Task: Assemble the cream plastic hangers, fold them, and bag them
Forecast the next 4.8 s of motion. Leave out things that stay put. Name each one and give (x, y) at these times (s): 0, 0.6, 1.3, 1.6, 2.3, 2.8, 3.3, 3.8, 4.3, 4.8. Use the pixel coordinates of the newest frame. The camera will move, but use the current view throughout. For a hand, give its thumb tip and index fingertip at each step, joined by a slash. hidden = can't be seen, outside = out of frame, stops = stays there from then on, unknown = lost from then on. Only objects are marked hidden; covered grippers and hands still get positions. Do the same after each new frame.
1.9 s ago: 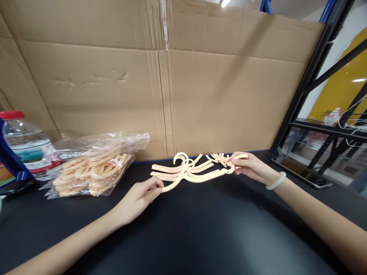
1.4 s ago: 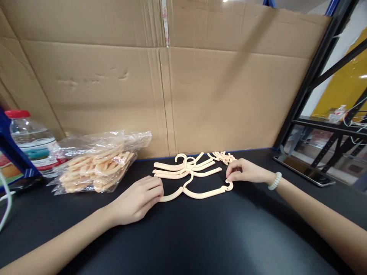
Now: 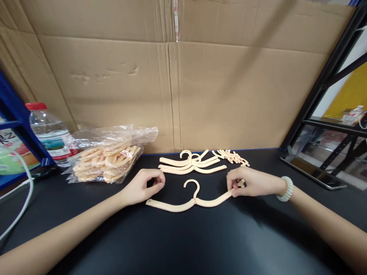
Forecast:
left hand: (164, 182)/(161, 189) (162, 173)/(165, 171) (162, 174)/(167, 173) (162, 174)/(165, 175) (163, 175)/(165, 177) (159, 176)/(168, 175) (164, 175)/(167, 176) (164, 175)/(163, 179) (164, 174)/(167, 177) (160, 172)/(162, 176)
right hand: (232, 195)/(233, 196) (243, 149)/(243, 153) (242, 160)/(240, 159) (237, 162)/(231, 157) (239, 162)/(228, 163) (240, 164)/(226, 163) (240, 154)/(232, 145) (242, 147)/(242, 138) (237, 152)/(234, 152) (232, 157)/(230, 153)

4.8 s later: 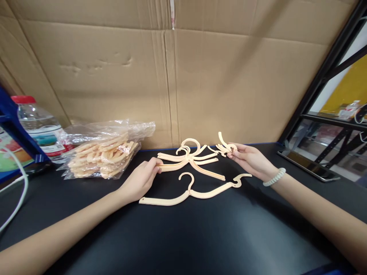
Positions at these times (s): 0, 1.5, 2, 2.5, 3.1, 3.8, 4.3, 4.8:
cream plastic hanger with end clip: (189, 192) (189, 192) (189, 192) (189, 192) (189, 192) (189, 192) (189, 192) (186, 178)
cream plastic hanger: (190, 161) (189, 159) (190, 160) (188, 153) (196, 162) (191, 196) (189, 195) (186, 182)
small cream plastic hook clip: (226, 144) (231, 154) (230, 155) (235, 148) (241, 150) (240, 182) (240, 187) (232, 174)
left hand: (158, 167)/(160, 171) (157, 166)/(160, 168) (157, 167)/(160, 169) (158, 167)/(160, 169) (162, 171)/(164, 175) (153, 198)/(149, 201) (168, 202)/(163, 205) (167, 187)/(161, 190)
right hand: (230, 151)/(228, 147) (224, 164)/(227, 166) (223, 164)/(230, 167) (223, 158)/(228, 159) (238, 146)/(238, 148) (237, 179)/(241, 178) (232, 194)/(225, 182) (224, 180)/(221, 177)

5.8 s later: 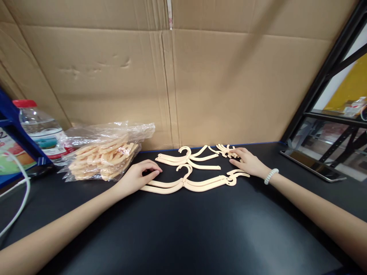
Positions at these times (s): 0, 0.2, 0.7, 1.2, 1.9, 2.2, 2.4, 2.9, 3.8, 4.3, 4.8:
cream plastic hanger: (189, 163) (189, 163) (189, 163) (189, 163) (189, 163) (187, 162) (186, 162) (186, 158) (184, 142) (191, 152) (183, 157)
small cream plastic hook clip: hidden hidden hidden hidden hidden hidden hidden (238, 153) (228, 151) (233, 143) (234, 147)
left hand: (160, 171)/(162, 173) (161, 172)/(161, 173) (162, 169)/(163, 166) (162, 172)/(166, 169) (160, 171)/(164, 166) (158, 171)/(160, 172) (158, 170)/(159, 168) (160, 167)/(159, 166) (165, 172)/(170, 158) (168, 179)/(173, 165) (154, 179)/(162, 173)
right hand: (231, 159)/(229, 154) (231, 159)/(228, 154) (230, 159)/(228, 154) (230, 159)/(228, 154) (230, 159)/(229, 153) (231, 159)/(228, 154) (234, 156)/(230, 154) (238, 151)/(235, 152) (232, 151)/(232, 145) (227, 157)/(229, 154) (229, 153)/(230, 157)

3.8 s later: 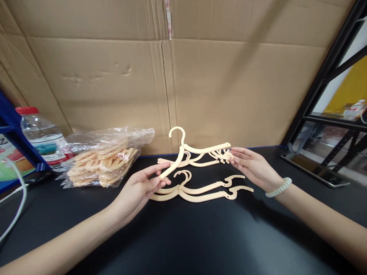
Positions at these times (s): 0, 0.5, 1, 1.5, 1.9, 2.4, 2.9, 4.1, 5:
cream plastic hanger: (183, 147) (190, 158) (183, 163) (184, 167) (185, 168) (188, 172) (184, 162) (187, 197) (184, 193)
small cream plastic hook clip: (228, 156) (232, 149) (236, 153) (232, 158) (230, 160) (229, 159) (235, 152) (239, 191) (243, 181)
left hand: (164, 178)/(169, 164) (167, 186)/(172, 171) (153, 185)/(161, 179) (153, 186)/(162, 182) (152, 186)/(162, 183) (153, 186)/(164, 185) (154, 187)/(162, 182) (159, 193)/(161, 196) (161, 198)/(176, 193)
right hand: (232, 156)/(232, 150) (227, 163)/(229, 160) (228, 159)/(230, 163) (227, 164)/(229, 169) (225, 167)/(229, 170) (222, 169)/(230, 172) (224, 163)/(225, 163) (237, 191)/(240, 188) (213, 195)/(204, 183)

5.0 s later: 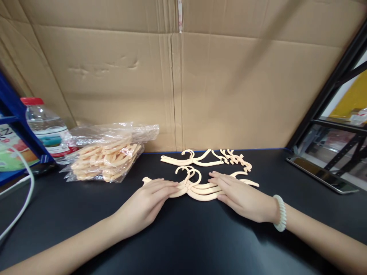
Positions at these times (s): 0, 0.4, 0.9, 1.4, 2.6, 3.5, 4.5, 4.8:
cream plastic hanger: (192, 161) (192, 161) (192, 161) (192, 161) (196, 164) (201, 162) (194, 184) (192, 185)
small cream plastic hook clip: hidden hidden hidden hidden hidden (244, 164) (255, 155) (238, 147)
left hand: (165, 196)/(181, 191) (163, 194)/(179, 193) (163, 194)/(180, 191) (171, 203)/(177, 200) (176, 163)/(177, 162) (182, 180)/(185, 175) (176, 198)/(183, 196) (173, 198)/(180, 199)
right hand: (218, 196)/(208, 182) (224, 186)/(213, 173) (243, 162)/(252, 167) (243, 163)/(254, 169) (244, 163)/(252, 168) (244, 163)/(253, 169) (250, 152)/(259, 160) (241, 157)/(242, 162)

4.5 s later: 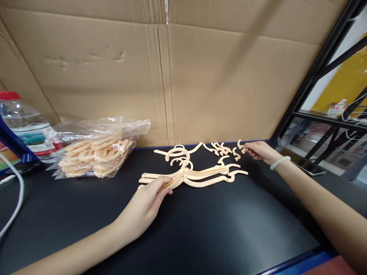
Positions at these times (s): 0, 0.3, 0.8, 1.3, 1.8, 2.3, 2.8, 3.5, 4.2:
cream plastic hanger: (183, 173) (181, 174) (181, 172) (181, 172) (181, 172) (182, 173) (176, 162) (187, 189) (181, 182)
small cream plastic hook clip: (241, 146) (225, 138) (231, 150) (226, 154) (223, 157) (224, 156) (231, 146) (237, 185) (226, 172)
left hand: (167, 187)/(174, 185) (164, 188)/(172, 188) (164, 187)/(170, 187) (164, 186)/(170, 184) (163, 186)/(170, 183) (162, 186)/(170, 183) (165, 184)/(168, 176) (164, 198)/(164, 204) (163, 187)/(166, 187)
right hand: (237, 144)/(245, 150) (227, 148)/(228, 152) (226, 162)/(226, 163) (224, 167)/(225, 166) (220, 169)/(224, 169) (219, 170)/(224, 168) (220, 157)/(218, 157) (238, 178)/(237, 177) (226, 168)/(229, 168)

